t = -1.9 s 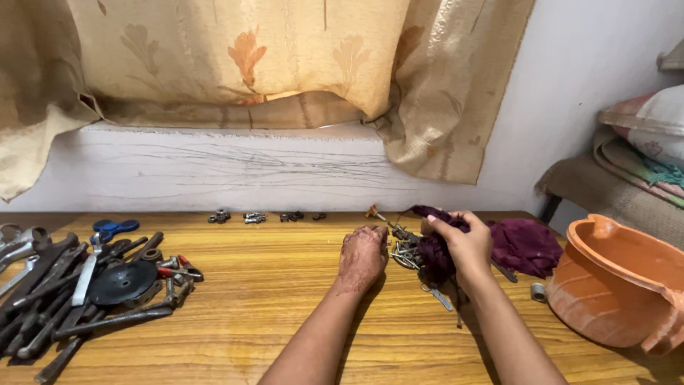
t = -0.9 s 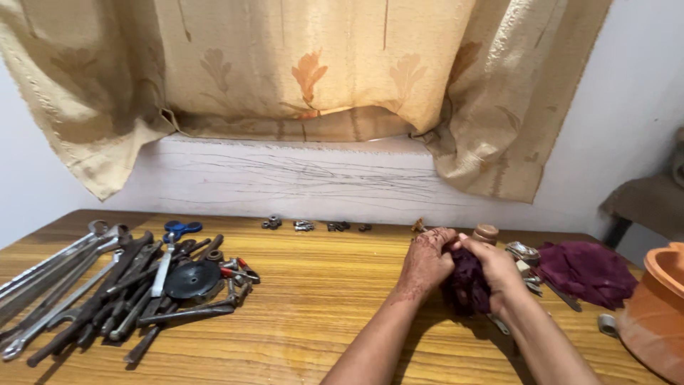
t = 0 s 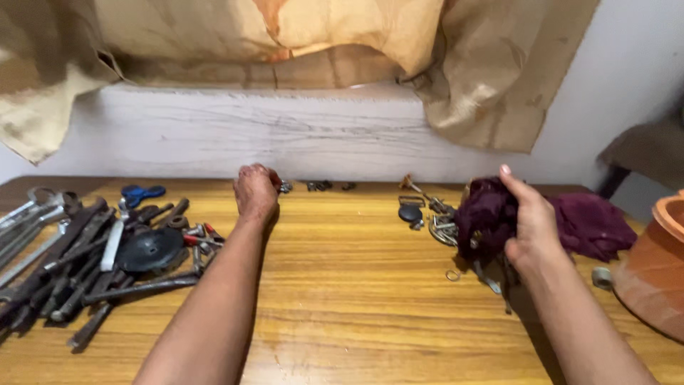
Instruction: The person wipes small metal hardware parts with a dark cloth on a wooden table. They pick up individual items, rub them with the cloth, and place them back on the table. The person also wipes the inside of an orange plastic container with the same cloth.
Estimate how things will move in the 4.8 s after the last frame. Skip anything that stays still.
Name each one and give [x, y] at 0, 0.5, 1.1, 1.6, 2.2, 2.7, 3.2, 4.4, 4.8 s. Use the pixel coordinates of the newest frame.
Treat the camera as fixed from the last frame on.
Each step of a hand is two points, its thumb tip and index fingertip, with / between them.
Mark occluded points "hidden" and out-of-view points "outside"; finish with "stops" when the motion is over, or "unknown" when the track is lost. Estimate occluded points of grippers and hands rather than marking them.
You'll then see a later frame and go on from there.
dark maroon wiping cloth: [484, 218] [498, 216] [484, 218] [477, 224] [480, 219] [475, 210] [459, 225] [517, 199] [505, 206]
small silver bolt: hidden hidden hidden hidden hidden [468, 181] [289, 180] hidden hidden
left hand: [272, 182]/[277, 182] [425, 223]/[428, 213] [450, 197]/[441, 196] [462, 193]/[468, 178] [463, 200]/[468, 178] [462, 175]/[458, 180] [280, 178]/[283, 180] [419, 229]/[419, 224] [431, 212]/[427, 209]
right hand: [504, 174]/[496, 182] [489, 206]/[535, 179] [477, 203]/[502, 177] [477, 196]/[479, 186] [477, 191]/[475, 187] [483, 176]/[488, 183] [466, 183]/[469, 194] [502, 189]/[498, 180] [494, 189]/[491, 187]

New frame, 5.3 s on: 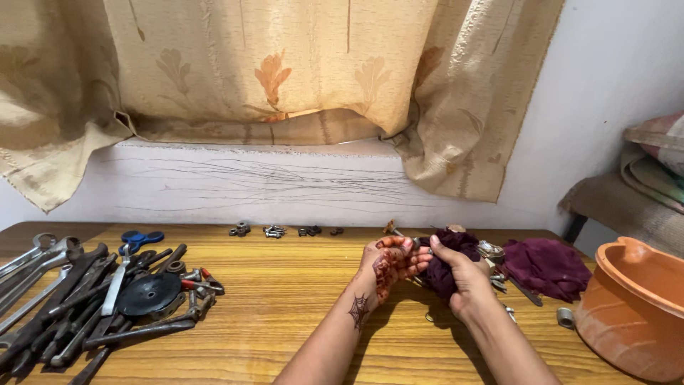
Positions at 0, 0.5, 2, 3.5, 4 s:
dark maroon wiping cloth: [447, 260] [422, 262] [456, 244] [452, 253] [470, 246]
small dark metal fastener: [416, 244] hidden hidden [355, 239] hidden
left hand: [410, 245]/[408, 243] [367, 244]/[373, 245] [321, 224]/[337, 210] [354, 236]/[358, 232] [388, 262]/[384, 251]
right hand: [432, 239]/[435, 241] [397, 260]/[417, 266] [490, 216]/[476, 214] [485, 220]/[466, 221] [508, 213]/[480, 210]

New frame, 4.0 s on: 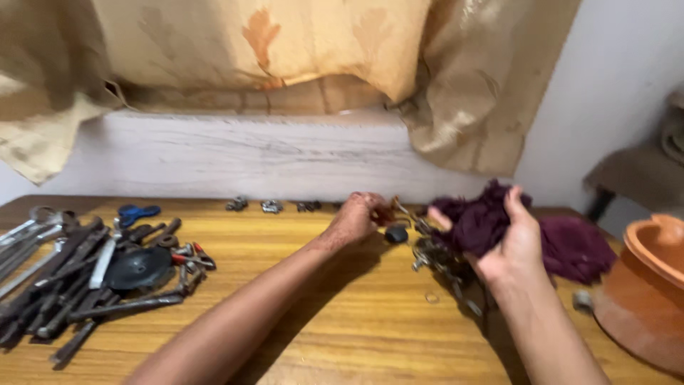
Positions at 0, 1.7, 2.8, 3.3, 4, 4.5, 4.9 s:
dark maroon wiping cloth: [474, 221] [454, 252] [467, 239] [458, 235] [399, 251] [342, 236] [310, 233]
left hand: [388, 238]/[384, 227] [265, 195]/[273, 204] [355, 212]/[366, 201] [416, 236]/[417, 227] [377, 218]/[371, 224] [277, 201]/[274, 206] [290, 201]/[292, 199]
right hand: [517, 185]/[487, 182] [458, 202]/[450, 216] [471, 217]/[480, 209] [462, 208]/[477, 198] [385, 215]/[385, 219] [348, 198]/[350, 202] [288, 239]/[315, 227]

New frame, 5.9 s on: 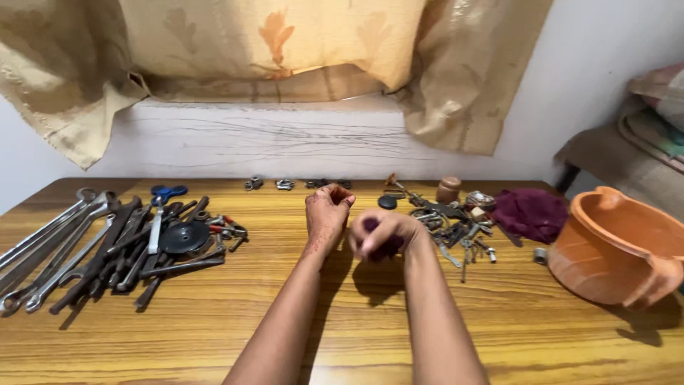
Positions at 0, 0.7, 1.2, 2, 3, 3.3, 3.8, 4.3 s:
dark maroon wiping cloth: [383, 240] [400, 201] [406, 195] [368, 219] [368, 225] [371, 237] [359, 237] [344, 222]
thin metal screw: hidden hidden [403, 143] hidden [291, 190] [291, 165] hidden hidden
left hand: [350, 196]/[347, 195] [498, 227]/[495, 227] [401, 165]/[403, 156] [361, 200]/[364, 214] [293, 192]/[295, 186] [288, 168]/[287, 166] [287, 180]/[288, 181] [288, 181]/[290, 179]
right hand: [360, 236]/[359, 234] [414, 176]/[410, 183] [417, 173]/[410, 174] [373, 192]/[376, 194] [366, 205]/[363, 201] [370, 210]/[368, 214] [357, 212]/[356, 216] [333, 226]/[345, 213]

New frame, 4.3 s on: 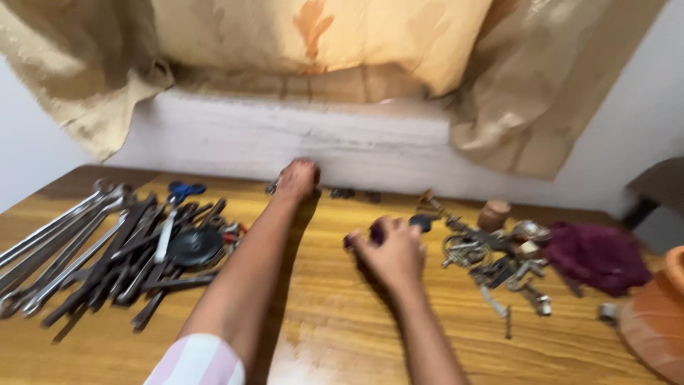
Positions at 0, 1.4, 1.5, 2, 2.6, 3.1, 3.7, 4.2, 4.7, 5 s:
dark maroon wiping cloth: [372, 235] [485, 268] [486, 268] [465, 261] [460, 261] [438, 261] [424, 261] [451, 246] [576, 257] [545, 257]
left hand: [315, 181]/[317, 180] [479, 241]/[477, 226] [471, 234]/[471, 224] [451, 232]/[444, 222] [451, 233]/[448, 226] [324, 180]/[324, 175] [307, 179]/[307, 175] [399, 190]/[398, 182] [484, 282]/[491, 281] [479, 283]/[490, 274]
right hand: [359, 238]/[373, 225] [490, 231]/[490, 231] [497, 229]/[492, 228] [467, 229]/[470, 227] [464, 231]/[464, 231] [439, 241]/[447, 235] [421, 245]/[428, 239] [456, 232]/[463, 219] [591, 239]/[598, 237] [556, 232]/[565, 231]

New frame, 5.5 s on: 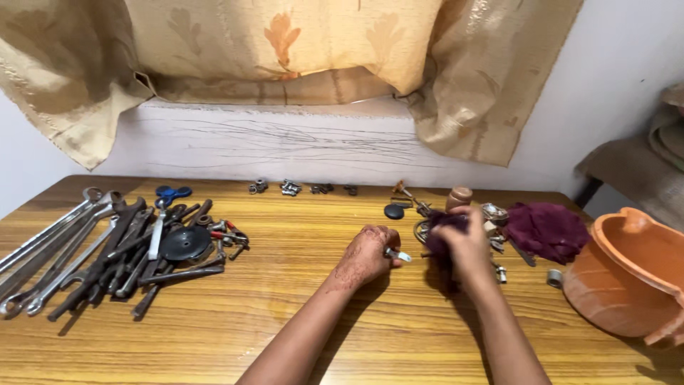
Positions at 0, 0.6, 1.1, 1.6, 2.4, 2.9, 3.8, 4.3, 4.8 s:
dark maroon wiping cloth: [445, 242] [392, 260] [396, 263] [420, 256] [678, 189] [674, 214] [668, 251] outside [683, 224]
flat silver spanner: [397, 255] hidden hidden [358, 233] [223, 238] stops
left hand: [396, 258]/[393, 247] [375, 244]/[381, 239] [381, 253]/[381, 251] [340, 236]/[343, 233] [460, 240]/[448, 229] [601, 227]/[583, 218] [629, 240]/[588, 210] [677, 234]/[633, 201] [683, 201]/[659, 167]
right hand: [439, 223]/[448, 210] [395, 250]/[397, 238] [397, 253]/[398, 240] [419, 257]/[427, 243] outside [587, 240]/[582, 243] [671, 235]/[661, 226] outside outside

